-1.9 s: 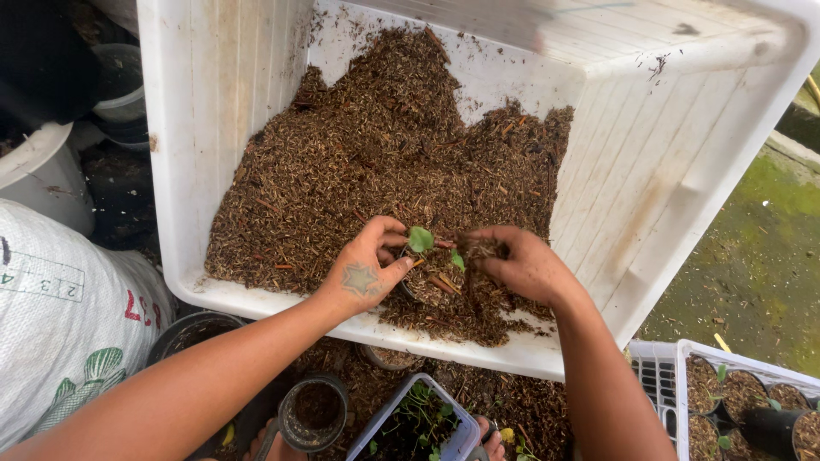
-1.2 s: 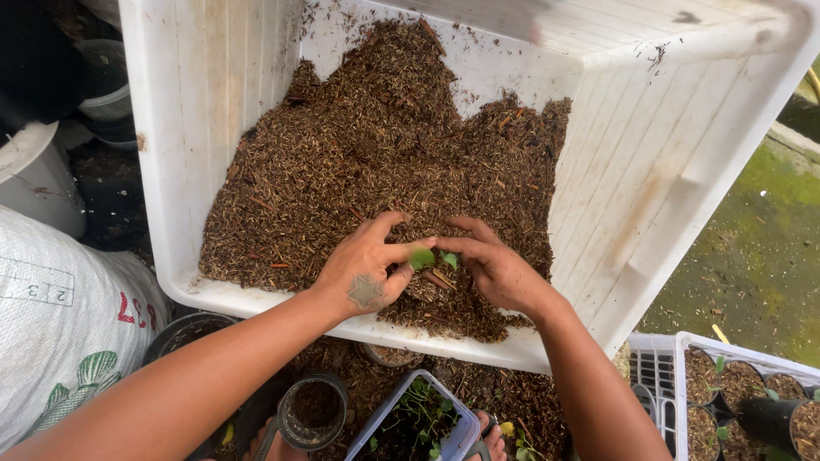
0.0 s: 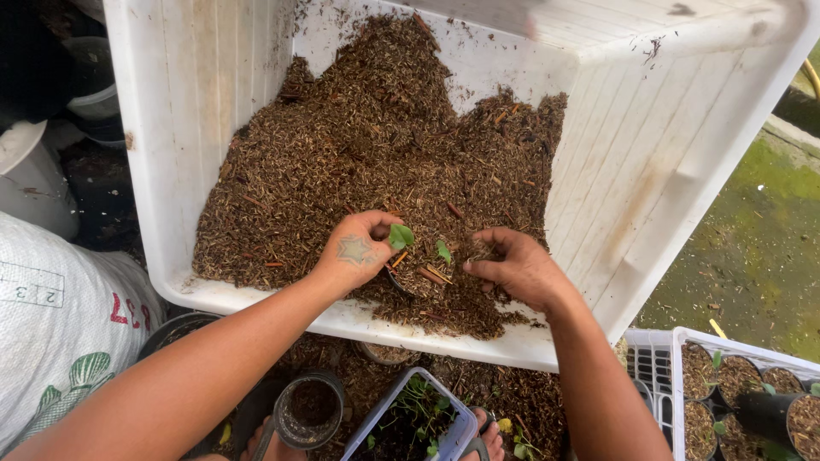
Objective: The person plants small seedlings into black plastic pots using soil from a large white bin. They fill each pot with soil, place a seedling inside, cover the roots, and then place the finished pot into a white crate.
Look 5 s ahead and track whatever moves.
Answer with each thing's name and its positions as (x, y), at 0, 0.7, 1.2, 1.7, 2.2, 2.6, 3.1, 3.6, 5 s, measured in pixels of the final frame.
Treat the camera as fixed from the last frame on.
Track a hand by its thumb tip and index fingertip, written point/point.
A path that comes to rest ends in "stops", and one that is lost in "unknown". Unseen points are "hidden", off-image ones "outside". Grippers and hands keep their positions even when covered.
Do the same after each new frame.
black plastic pot with seedling: (419, 266) (420, 269) (420, 269) (417, 272) (418, 264) (419, 268) (419, 270) (419, 271) (442, 270)
left hand: (404, 242)/(405, 231) (414, 260)/(409, 245) (399, 267)/(393, 247) (402, 245)/(405, 231) (419, 269)/(406, 230) (417, 259)/(412, 226) (416, 260)/(422, 245) (417, 247)/(404, 240) (453, 326)/(432, 243)
right hand: (465, 271)/(465, 248) (438, 296)/(433, 272) (450, 302)/(438, 285) (449, 268)/(447, 247) (431, 254)/(436, 231) (434, 260)/(436, 235) (428, 257)/(434, 248) (426, 247)/(428, 239) (480, 313)/(462, 236)

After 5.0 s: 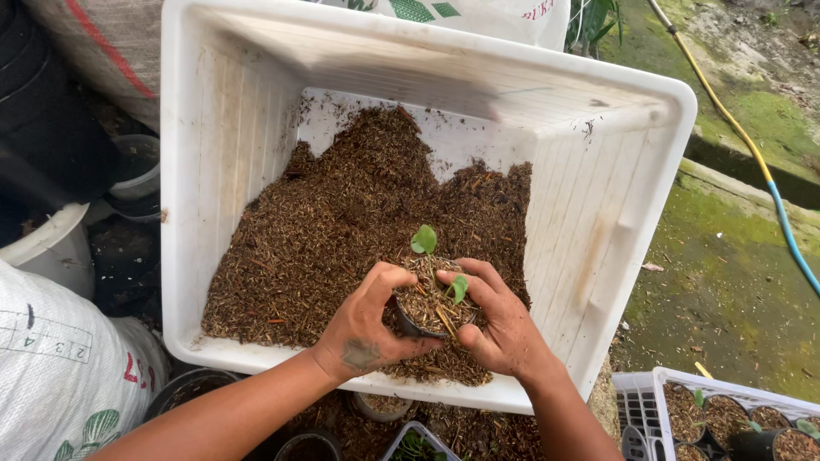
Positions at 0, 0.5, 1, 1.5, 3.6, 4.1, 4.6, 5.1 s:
black plastic pot with seedling: (429, 300) (431, 311) (424, 292) (423, 291) outside outside outside outside
left hand: (440, 348)/(419, 277) (438, 362)/(427, 268) (441, 341)/(411, 259) (438, 336)/(414, 275) (342, 297)/(323, 274) (340, 280)/(327, 278) (340, 282)/(326, 281) (336, 286)/(322, 282)
right hand: (460, 332)/(446, 273) (455, 351)/(446, 277) (441, 338)/(451, 305) (445, 327)/(451, 298) outside outside outside outside

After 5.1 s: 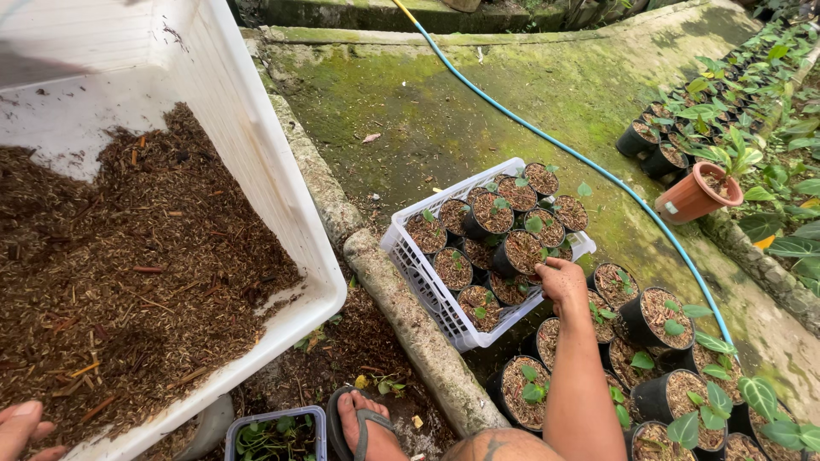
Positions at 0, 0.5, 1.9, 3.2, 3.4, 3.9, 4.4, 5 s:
small black plastic pot: hidden hidden outside outside outside outside outside (91, 366)
left hand: (46, 389)/(26, 396) (42, 397)/(27, 405) outside outside outside outside outside (106, 387)/(50, 345)
right hand: (537, 265)/(544, 257) (534, 258)/(542, 252) outside outside outside (131, 399)/(129, 320) (79, 428)/(58, 403) (89, 293)/(95, 253)

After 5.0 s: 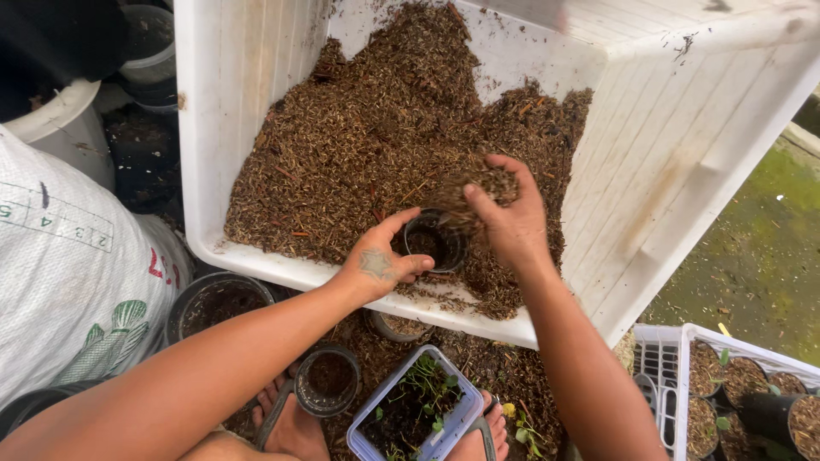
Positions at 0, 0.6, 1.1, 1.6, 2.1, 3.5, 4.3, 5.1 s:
small green seedling: hidden hidden hidden hidden hidden (432, 218) (430, 246) (430, 240)
left hand: (432, 264)/(416, 208) (439, 270)/(415, 210) (439, 272)/(405, 221) (445, 274)/(417, 240) (449, 262)/(416, 213) (440, 239)/(435, 229) (427, 249)/(429, 243) (430, 245)/(431, 239)
right hand: (471, 196)/(488, 170) (473, 242)/(442, 217) (446, 244)/(444, 226) (467, 237)/(467, 216) (439, 424)/(424, 428) (444, 241)/(447, 216) (470, 250)/(467, 217) (444, 194)/(438, 177)

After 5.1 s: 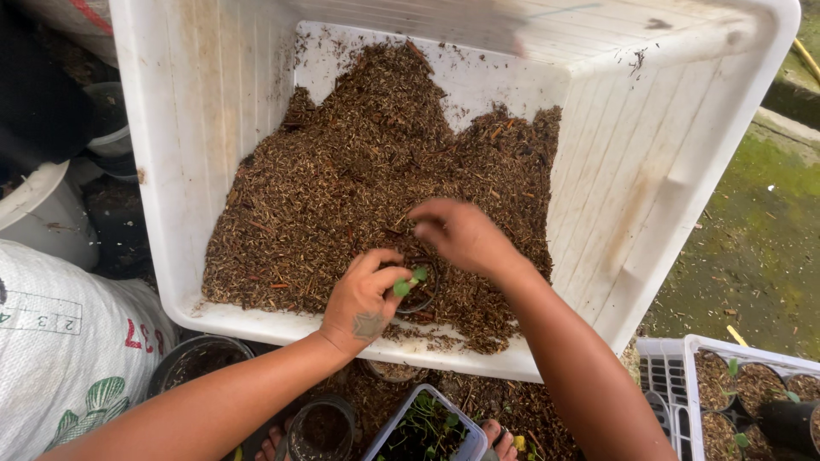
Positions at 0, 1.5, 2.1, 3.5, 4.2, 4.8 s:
small green seedling: (409, 282) (402, 270) (409, 277) (405, 278) (398, 271) (400, 263)
left hand: (409, 287)/(409, 281) (410, 279)/(404, 276) (414, 287)/(414, 277) (403, 286)/(400, 271) (379, 278)/(376, 249) (406, 275)/(401, 269)
right hand: (419, 234)/(413, 215) (441, 316)/(415, 295) (451, 326)/(455, 282) (463, 281)/(454, 254) (451, 284)/(448, 249) (457, 286)/(423, 260)

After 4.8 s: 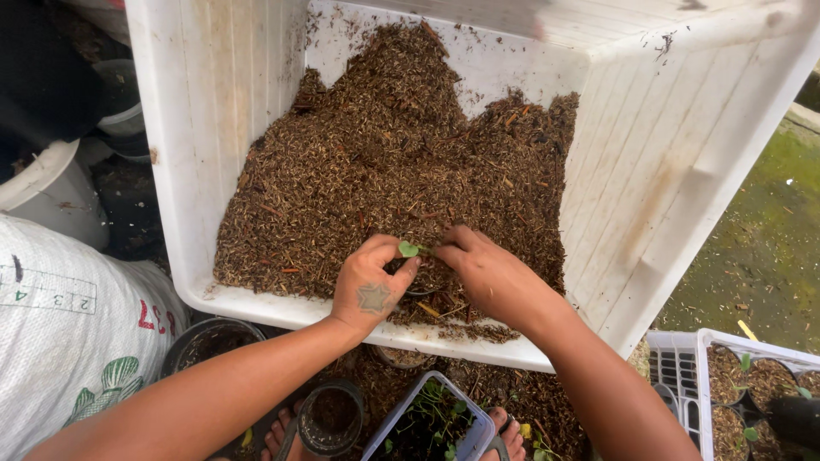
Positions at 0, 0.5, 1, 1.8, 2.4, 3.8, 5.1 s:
small green seedling: (411, 250) (419, 253) (436, 254) (436, 254) (428, 250) (426, 261) (426, 261)
left hand: (417, 262)/(412, 255) (415, 266)/(413, 259) (405, 258)/(398, 246) (411, 257)/(409, 253) (419, 272)/(417, 248) (400, 250)/(403, 243) (404, 247)/(397, 247)
right hand: (469, 274)/(435, 247) (473, 286)/(440, 267) (471, 271)/(460, 240) (469, 281)/(456, 261) (471, 297)/(456, 281) (447, 283)/(450, 246) (469, 265)/(472, 247)

